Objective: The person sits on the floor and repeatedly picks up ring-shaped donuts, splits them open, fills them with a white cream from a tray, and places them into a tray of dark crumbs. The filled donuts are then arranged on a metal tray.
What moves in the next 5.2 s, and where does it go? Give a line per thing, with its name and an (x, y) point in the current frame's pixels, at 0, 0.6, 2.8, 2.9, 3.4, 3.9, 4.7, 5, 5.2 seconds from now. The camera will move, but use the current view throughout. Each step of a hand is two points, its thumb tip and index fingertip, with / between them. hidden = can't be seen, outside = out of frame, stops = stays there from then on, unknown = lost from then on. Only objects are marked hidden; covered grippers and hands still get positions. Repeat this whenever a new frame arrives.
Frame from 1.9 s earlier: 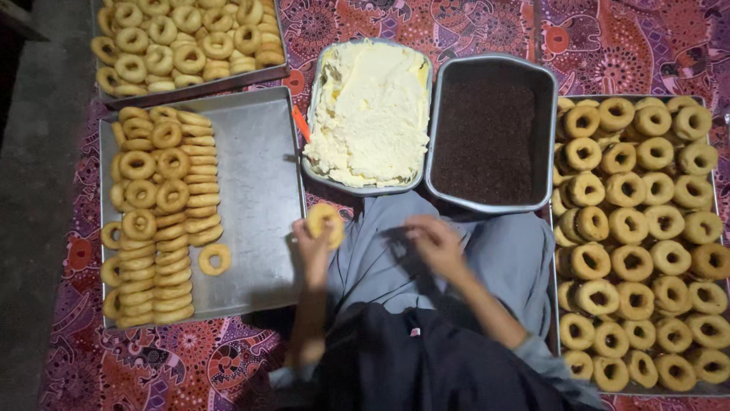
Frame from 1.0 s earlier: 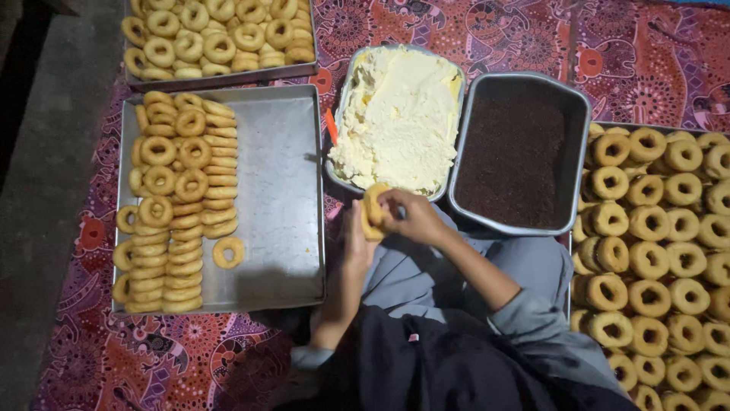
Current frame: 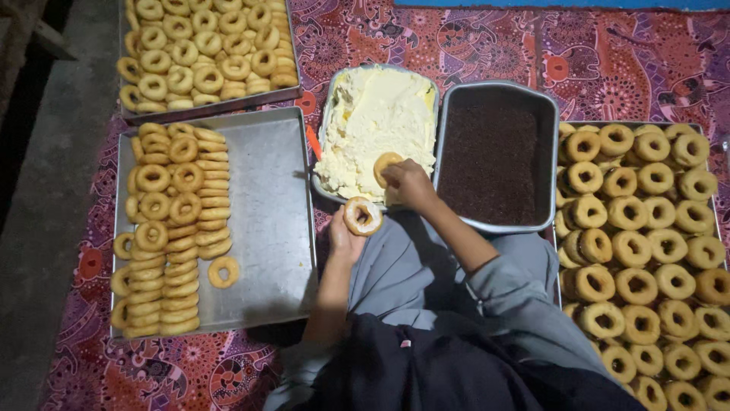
golden ring donut: (362, 216) (360, 216) outside (728, 342) hidden hidden hidden hidden hidden
golden ring donut: (389, 169) (367, 188) outside outside hidden hidden hidden hidden hidden
golden ring donut: (224, 272) (224, 272) (224, 272) (224, 272) (225, 264) (243, 270) (374, 220) (384, 169) (358, 199)
golden ring donut: (214, 248) (214, 248) (214, 248) (214, 248) (214, 248) (214, 248) (365, 235) (356, 213) (357, 216)
left hand: (341, 206)/(361, 200) (342, 204)/(359, 194) (413, 184)/(412, 172) (365, 196)/(365, 187) (238, 252)/(234, 262) (234, 264)/(223, 273) (342, 224)/(368, 219) (332, 209)/(354, 204) (340, 213)/(357, 203)
right hand: (385, 191)/(381, 179) (379, 204)/(373, 189) outside outside outside unknown

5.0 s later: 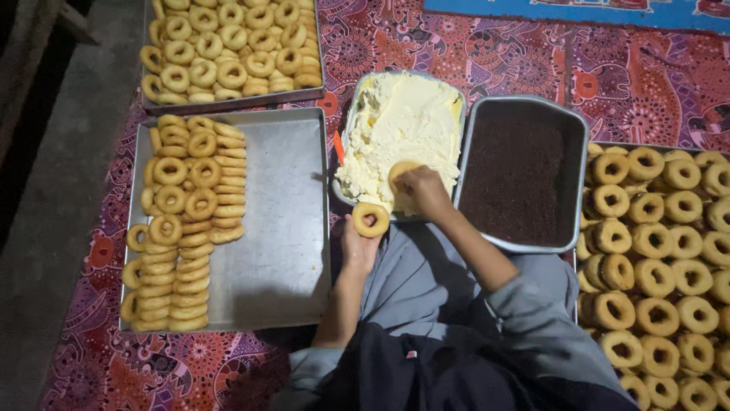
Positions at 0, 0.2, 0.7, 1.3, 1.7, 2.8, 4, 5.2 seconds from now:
golden ring donut: (404, 178) (378, 205) (407, 178) (478, 191) (553, 201) (661, 342) hidden hidden
golden ring donut: (370, 219) (370, 222) (373, 223) (434, 213) (497, 207) (657, 336) hidden hidden
golden ring donut: (226, 234) (226, 234) (226, 234) (226, 234) (226, 234) (226, 234) (316, 244) (411, 169)
golden ring donut: hidden hidden hidden hidden hidden hidden (313, 249) (372, 218)
left hand: (346, 214)/(368, 209) (354, 218)/(371, 209) (350, 218)/(371, 209) (418, 205)/(432, 199) (494, 203)/(492, 199) (505, 190)/(505, 163) (317, 242)/(315, 242) (353, 218)/(369, 206)
right hand: (395, 192)/(396, 187) (390, 221)/(386, 209) (395, 205)/(394, 191) (465, 210)/(463, 199) (544, 205)/(537, 197) (660, 351)/(654, 346) (457, 263)/(460, 248) (399, 191)/(398, 182)

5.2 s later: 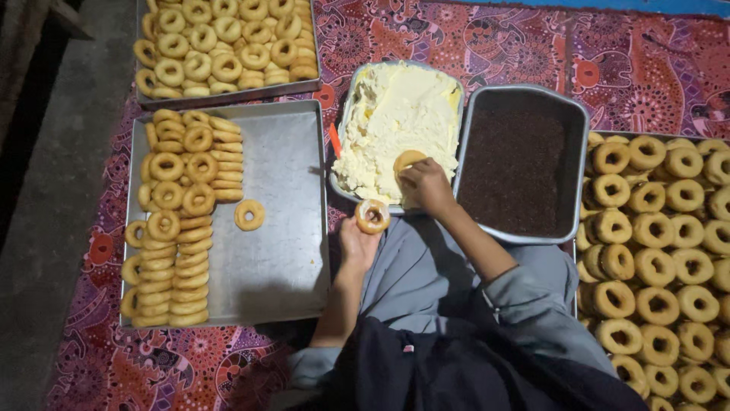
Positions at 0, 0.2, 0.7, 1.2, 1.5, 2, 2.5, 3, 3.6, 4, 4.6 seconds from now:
golden ring donut: (409, 167) (373, 211) (397, 205) (453, 195) (522, 201) (501, 187) (575, 215) outside outside hidden hidden
golden ring donut: (372, 216) (368, 221) (374, 218) (430, 212) (491, 197) (539, 178) (581, 210) outside outside hidden hidden
golden ring donut: (249, 215) (249, 215) (249, 215) (249, 215) (249, 215) (249, 215) (249, 215) (249, 215) (249, 215) (253, 205) (349, 217)
left hand: (353, 217)/(369, 204) (352, 212)/(368, 201) (356, 210)/(374, 203) (417, 203)/(432, 196) (491, 200)/(484, 203) (487, 183)/(501, 180) (510, 186)/(497, 163) (370, 195)/(369, 184) (244, 219)/(244, 227) (248, 197)/(236, 194) (340, 220)/(335, 213)
right hand: (398, 189)/(397, 179) (384, 224)/(382, 210) (397, 231)/(392, 217) (454, 213)/(456, 195) (516, 201)/(519, 200) (541, 191)/(543, 178) (587, 216)/(583, 215) outside (666, 401)/(655, 394) (542, 220)/(542, 209) (379, 257)/(373, 240)

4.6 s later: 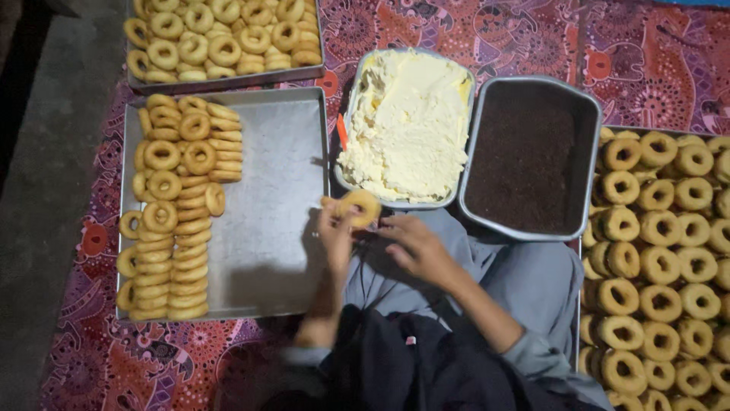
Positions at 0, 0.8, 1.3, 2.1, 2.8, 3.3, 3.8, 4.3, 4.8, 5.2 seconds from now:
golden ring donut: (360, 208) (410, 170) (401, 182) (438, 189) (542, 180) (508, 148) (641, 268) (672, 380) hidden hidden
golden ring donut: (336, 209) (375, 225) (380, 213) (421, 197) (509, 147) (556, 139) (658, 265) (679, 375) hidden hidden
golden ring donut: (214, 199) (214, 199) (214, 199) (214, 199) (214, 199) (214, 199) (214, 199) (214, 199) (241, 194) (227, 179)
left hand: (352, 211)/(346, 204) (352, 209)/(377, 212) (360, 207)/(377, 195) (409, 192)/(420, 182) (508, 153)/(503, 148) (501, 145)/(516, 139) (495, 173)/(492, 154) (340, 222)/(338, 213) (243, 185)/(226, 182) (240, 169)/(219, 173)
right hand: (395, 250)/(389, 233) (406, 191)/(403, 176) (405, 199)/(403, 187) (452, 206)/(450, 191) (563, 184)/(562, 174) (554, 158)/(561, 143) (656, 274)/(665, 274) (683, 369)/(691, 368) (600, 301)/(605, 301) (625, 263)/(641, 255)

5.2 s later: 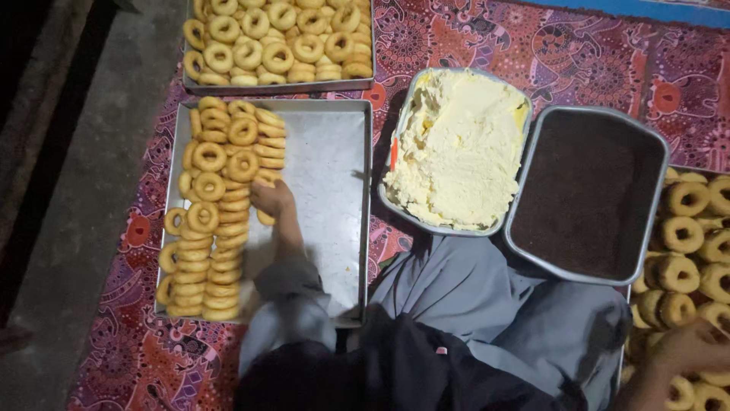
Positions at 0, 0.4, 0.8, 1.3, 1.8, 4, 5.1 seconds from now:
golden ring donut: (263, 185) (405, 234) (435, 261) (433, 228) (431, 231) outside hidden
golden ring donut: hidden (394, 248) (419, 265) (410, 238) (413, 242) outside hidden
left hand: (278, 176)/(257, 179) (395, 247)/(381, 240) (402, 243)/(425, 238) (389, 231)/(409, 223) (397, 227)/(417, 219) (524, 210)/(533, 188) (279, 185)/(254, 165)
right hand: (677, 323)/(697, 317) (424, 271)/(414, 253) (442, 283)/(440, 262) (438, 245)/(434, 233) (439, 245)/(438, 235) (699, 353)/outside (724, 332)/outside

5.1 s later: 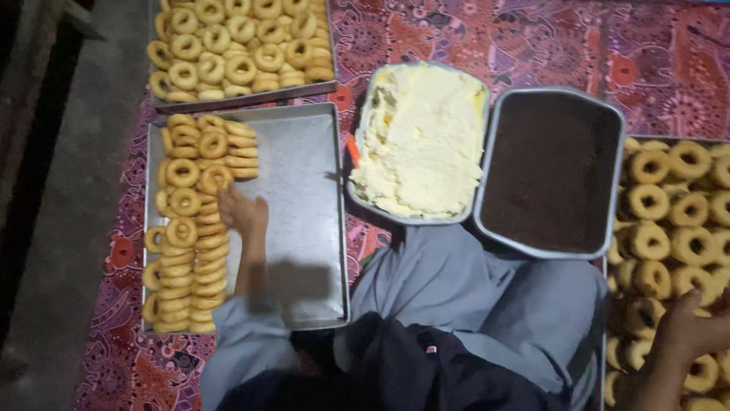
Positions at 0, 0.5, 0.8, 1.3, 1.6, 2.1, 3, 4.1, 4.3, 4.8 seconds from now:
golden ring donut: hidden hidden hidden (283, 244) (376, 245) (466, 232) (435, 242) (418, 187) (387, 228) (389, 224)
golden ring donut: hidden hidden hidden hidden (357, 229) (420, 248) (413, 244) (382, 236) (377, 233) (381, 230)
golden ring donut: hidden hidden (268, 172) (279, 192) stops
golden ring donut: hidden hidden (234, 160) (265, 172) stops
golden ring donut: hidden hidden (218, 162) (245, 169) stops
golden ring donut: (214, 179) (214, 179) (218, 199) (235, 201) stops
left hand: (257, 197)/(230, 180) (257, 166)/(235, 134) (273, 182)/(268, 166) (308, 252)/(279, 248) (367, 245)/(354, 229) (391, 237)/(418, 232) (404, 241)/(413, 229) (358, 234)/(377, 223) (357, 226)/(376, 214) (361, 224)/(381, 212)
right hand: (701, 296)/(724, 294) (639, 268)/(649, 259) (623, 261)/(627, 252) (535, 240)/(542, 231) (444, 259)/(448, 231) (476, 229)/(465, 217) (430, 255)/(441, 234) (412, 202)/(412, 190) (393, 240)/(389, 228) (397, 241)/(391, 231)

